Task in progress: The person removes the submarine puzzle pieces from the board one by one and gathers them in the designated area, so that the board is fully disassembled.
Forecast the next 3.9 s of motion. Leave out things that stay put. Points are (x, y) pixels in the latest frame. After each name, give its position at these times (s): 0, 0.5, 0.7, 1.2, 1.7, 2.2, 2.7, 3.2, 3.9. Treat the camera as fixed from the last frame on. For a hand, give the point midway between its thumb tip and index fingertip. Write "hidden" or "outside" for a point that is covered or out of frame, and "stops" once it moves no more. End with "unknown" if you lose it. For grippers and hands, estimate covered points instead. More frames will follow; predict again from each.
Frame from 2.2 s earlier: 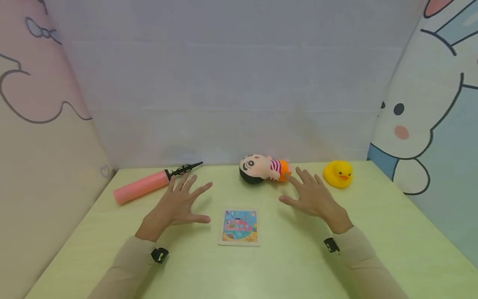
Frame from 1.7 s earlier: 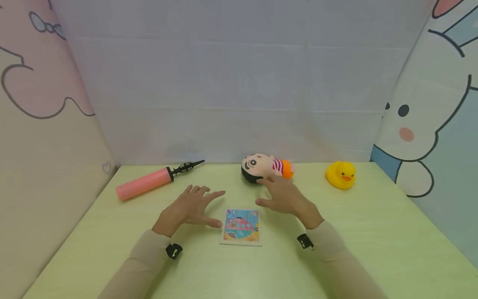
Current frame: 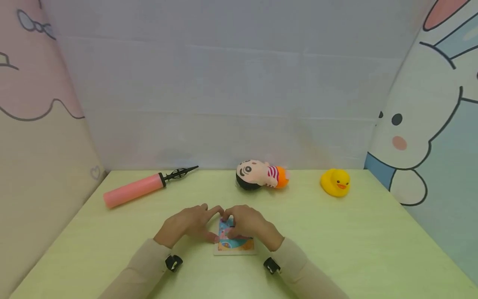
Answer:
blue corner puzzle piece with purple mark: (224, 224) (224, 224) (224, 224) (224, 223) (225, 224) (225, 223) (233, 220) (252, 216) (264, 213)
right hand: (224, 229) (224, 227) (224, 226) (226, 226) (226, 228) (226, 226) (236, 216) (254, 210) (265, 209)

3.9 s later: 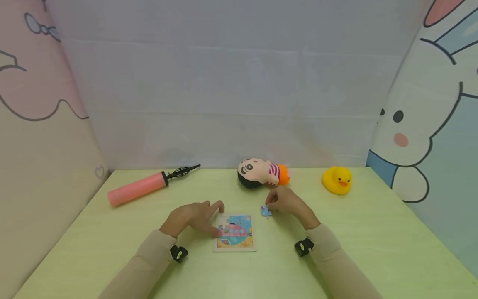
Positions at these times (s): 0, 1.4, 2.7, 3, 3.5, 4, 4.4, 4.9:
blue edge puzzle piece with periscope: (235, 220) (235, 220) (235, 220) (235, 220) (234, 219) (237, 218) (254, 210) (276, 208)
right hand: (267, 207) (230, 224) (233, 223) (230, 224) (231, 220) (236, 215) (252, 208) (275, 206)

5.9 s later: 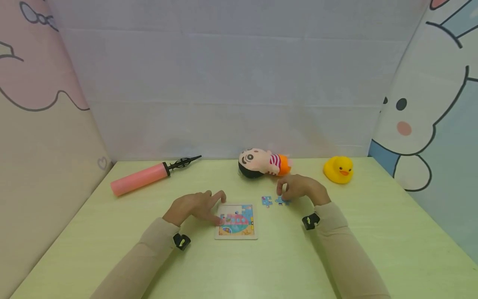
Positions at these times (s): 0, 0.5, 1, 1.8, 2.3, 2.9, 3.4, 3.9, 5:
light blue corner puzzle piece: (247, 209) (247, 209) (247, 209) (246, 210) (246, 208) (252, 202) (266, 198) (283, 196) (300, 204)
right hand: (281, 197) (265, 197) (249, 210) (245, 215) (245, 211) (251, 200) (266, 194) (279, 192) (295, 199)

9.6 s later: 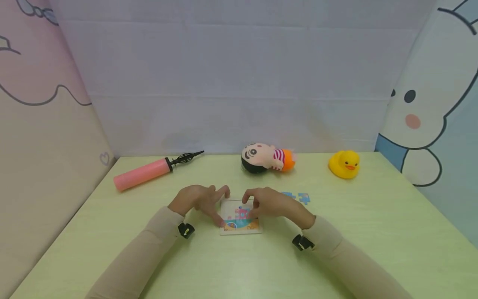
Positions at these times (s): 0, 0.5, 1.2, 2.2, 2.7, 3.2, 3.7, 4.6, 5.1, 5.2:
pink submarine center puzzle piece: (241, 213) (241, 213) (241, 213) (251, 206) (280, 207) (289, 210) stops
right hand: (246, 210) (242, 216) (242, 213) (249, 202) (276, 201) (286, 205) (286, 206) (262, 208) (249, 215) (249, 217)

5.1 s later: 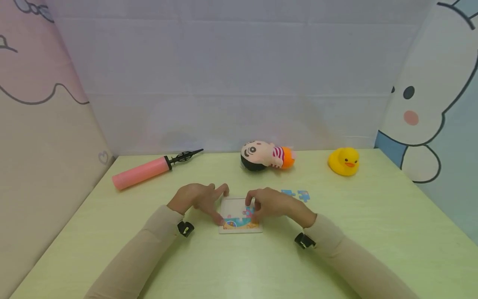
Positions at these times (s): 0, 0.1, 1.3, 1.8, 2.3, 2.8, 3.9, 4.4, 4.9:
blue and pink submarine tail puzzle piece: (249, 212) (249, 213) (261, 204) (295, 203) (307, 209) stops
right hand: (249, 213) (249, 215) (260, 201) (292, 199) (302, 208) (301, 209) (273, 200) (250, 204) (233, 216)

